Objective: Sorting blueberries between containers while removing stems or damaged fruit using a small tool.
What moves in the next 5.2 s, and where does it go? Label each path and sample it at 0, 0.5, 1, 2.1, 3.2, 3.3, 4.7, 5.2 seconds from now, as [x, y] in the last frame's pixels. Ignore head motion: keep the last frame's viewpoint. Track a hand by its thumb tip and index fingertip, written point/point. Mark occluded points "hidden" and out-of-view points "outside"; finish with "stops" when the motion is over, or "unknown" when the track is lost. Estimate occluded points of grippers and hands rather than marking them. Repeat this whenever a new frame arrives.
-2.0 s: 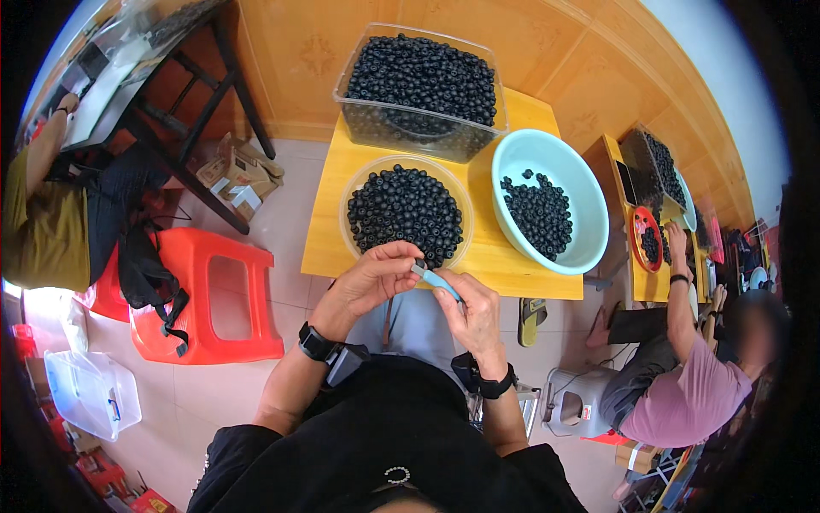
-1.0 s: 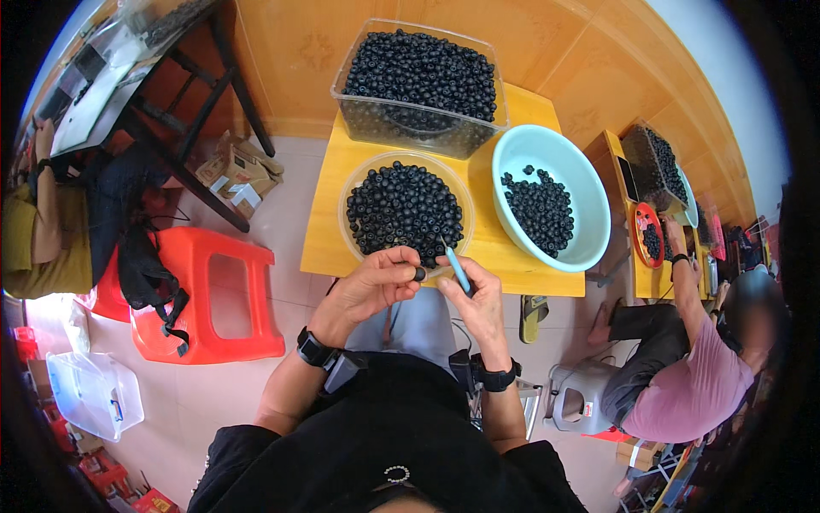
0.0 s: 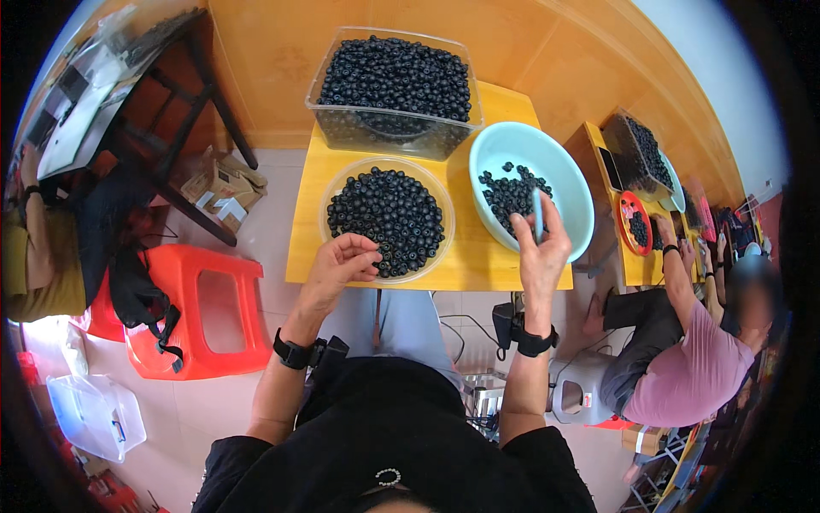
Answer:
small blue-handled knife: [538, 214] [488, 264] [479, 267] [417, 279] [422, 273] [422, 274] [470, 266] [416, 282]
dark round berry: hidden hidden hidden [398, 266] [401, 297] [399, 297] hidden hidden
left hand: [375, 257]/[375, 248] [408, 266]/[416, 259] [405, 259]/[410, 253] [386, 262]/[395, 255] [397, 289]/[397, 274] [397, 290]/[397, 275] [402, 268]/[406, 262] [379, 259]/[391, 247]
right hand: [514, 220]/[527, 201] [476, 271]/[480, 263] [468, 272]/[470, 268] [421, 289]/[423, 275] [400, 292]/[402, 285] [401, 293]/[402, 286] [459, 271]/[460, 268] [418, 288]/[419, 274]

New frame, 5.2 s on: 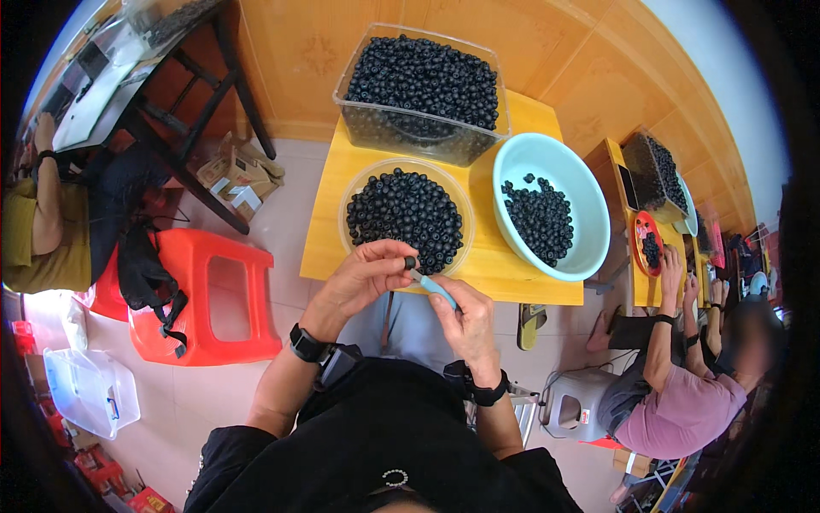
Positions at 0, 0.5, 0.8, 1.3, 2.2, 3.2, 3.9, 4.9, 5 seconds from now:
small blue-handled knife: [433, 287] [430, 285] [428, 286] [448, 261] [434, 286] [491, 271] [479, 273] [457, 256] [460, 256]
dark round berry: [410, 263] [413, 270] [411, 271] [401, 288] [417, 296] hidden hidden hidden hidden
left hand: [398, 261]/[411, 250] [403, 266]/[409, 258] [401, 269]/[406, 262] [392, 278]/[394, 273] [406, 293]/[407, 277] unknown
right hand: [435, 294]/[436, 280] [432, 294]/[435, 281] [432, 294]/[434, 281] [446, 274]/[449, 268] [411, 302]/[415, 289] [482, 274]/[484, 268] [469, 277]/[474, 267] [445, 267]/[458, 248] [446, 267]/[458, 249]

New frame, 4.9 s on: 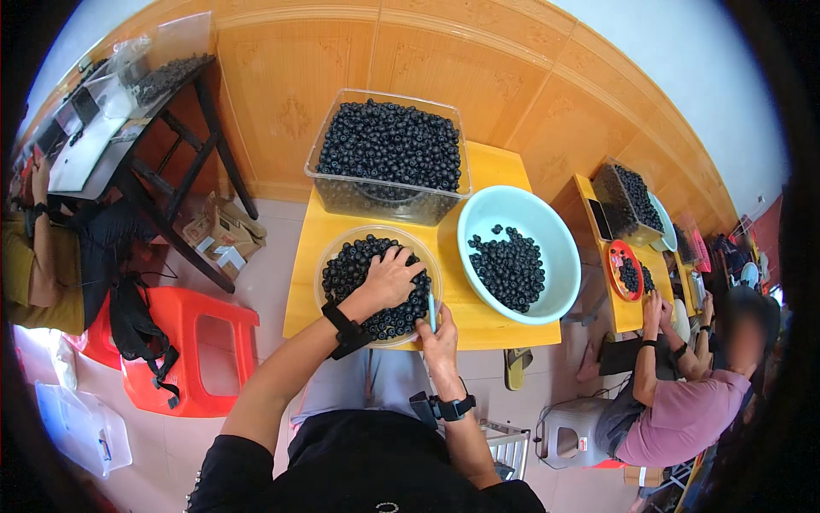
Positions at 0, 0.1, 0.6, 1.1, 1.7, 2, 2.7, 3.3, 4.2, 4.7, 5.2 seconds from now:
small blue-handled knife: [432, 310] [435, 309] [437, 307] [436, 307] [434, 307] [446, 310] [402, 339] [400, 339] [433, 309] [411, 333] [462, 311]
dark round berry: hidden hidden hidden hidden hidden hidden [382, 320] [383, 326] [373, 335] [388, 353] [441, 320]
left hand: [407, 284]/[421, 260] [403, 291]/[417, 268] [370, 292]/[382, 263] [363, 298]/[377, 276] [379, 308]/[384, 295] [380, 308]/[382, 298] [372, 321]/[378, 307] [371, 325]/[375, 316] [366, 334]/[367, 333] [384, 349]/[383, 337] [380, 334]/[378, 329]
right hand: [420, 322]/[432, 302] [421, 322]/[433, 304] [424, 319]/[434, 300] [424, 317]/[434, 300] [421, 318]/[434, 300] [431, 318]/[446, 301] [404, 346]/[403, 330] [400, 349]/[403, 333] [433, 322]/[434, 311] [387, 356]/[388, 342] [444, 326]/[446, 317]

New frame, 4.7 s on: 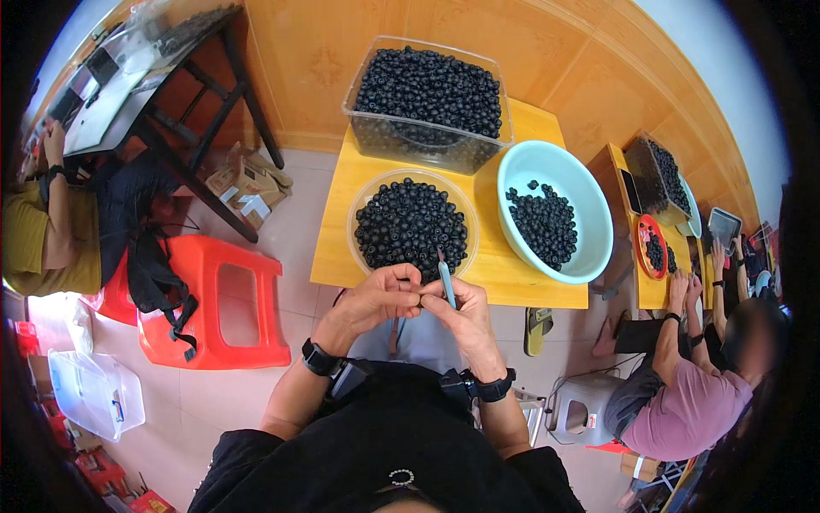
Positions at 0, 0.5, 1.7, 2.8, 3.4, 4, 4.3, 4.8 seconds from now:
small blue-handled knife: [446, 280] [498, 261] [481, 281] [435, 287] [465, 265] [438, 297] [479, 281] [534, 237]
dark round berry: [420, 300] [476, 269] hidden hidden hidden hidden hidden hidden
dark round berry: hidden hidden [422, 260] [418, 274] [402, 294] [415, 314] [458, 290] hidden
left hand: [417, 296]/[416, 284] [411, 282]/[410, 276] [416, 257]/[425, 252] [407, 269]/[409, 267] [396, 288]/[396, 284] [412, 312]/[410, 301] [408, 290]/[404, 283] [412, 271]/[411, 260]
right hand: [419, 303]/[422, 288] [479, 276]/[481, 267] [473, 291]/[474, 284] [439, 296]/[441, 282] [467, 276]/[467, 268] [415, 316]/[416, 304] [459, 296]/[462, 287] [522, 244]/[532, 231]

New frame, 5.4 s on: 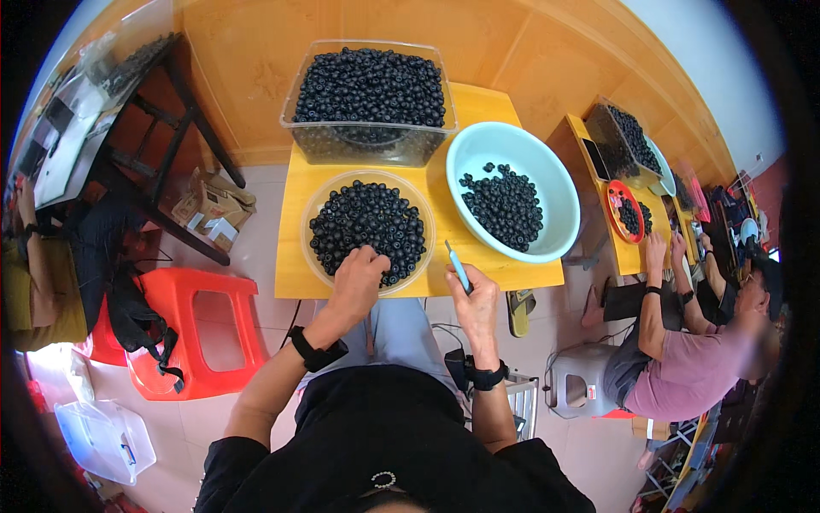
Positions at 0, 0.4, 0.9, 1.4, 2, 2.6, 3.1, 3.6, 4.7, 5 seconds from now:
small blue-handled knife: [459, 268] [428, 274] [393, 286] [395, 288] [400, 283] [425, 278] [498, 215] [433, 271] [386, 263] [423, 257]
dark round berry: hidden [375, 269] [373, 273] [373, 277] [376, 289] [410, 291] hidden hidden hidden hidden
dark round berry: hidden hidden hidden hidden hidden hidden hidden [362, 243] [355, 280] [358, 278]
left hand: [378, 273]/[381, 268] [365, 270]/[370, 258] [360, 273]/[368, 264] [362, 276]/[364, 273] [368, 286]/[368, 280] [373, 288]/[371, 282] [353, 242]/[354, 232] [355, 241]/[359, 234] [349, 275]/[352, 272] [349, 276]/[352, 268]
right hand: [452, 275]/[453, 269] [426, 285]/[426, 277] [401, 294]/[398, 279] [401, 294]/[399, 279] [381, 302]/[382, 280] [408, 301]/[410, 290] [483, 221]/[495, 201] [427, 281]/[427, 270] [392, 284]/[388, 266] [415, 264]/[415, 249]

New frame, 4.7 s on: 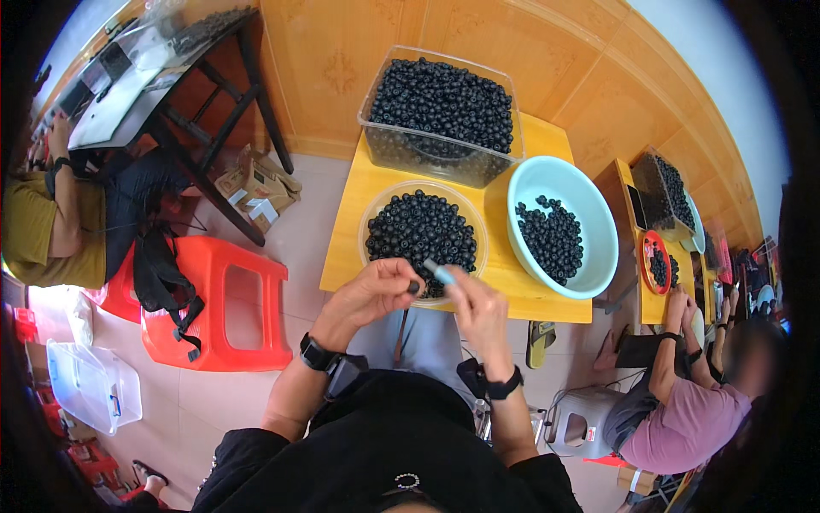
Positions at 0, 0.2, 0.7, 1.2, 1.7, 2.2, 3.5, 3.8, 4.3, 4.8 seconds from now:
small blue-handled knife: [442, 274] [477, 276] [476, 272] [628, 240] [599, 416] [651, 437] [671, 414] [685, 426] [706, 417] [707, 413]
left hand: [407, 280]/[411, 277] [408, 281]/[411, 274] [418, 294]/[423, 279] [390, 289]/[401, 279] [487, 459]/[551, 430] outside unknown
right hand: [445, 296]/[444, 278] [469, 281]/[470, 266] [464, 285]/[467, 270] [610, 235]/[590, 210] unknown

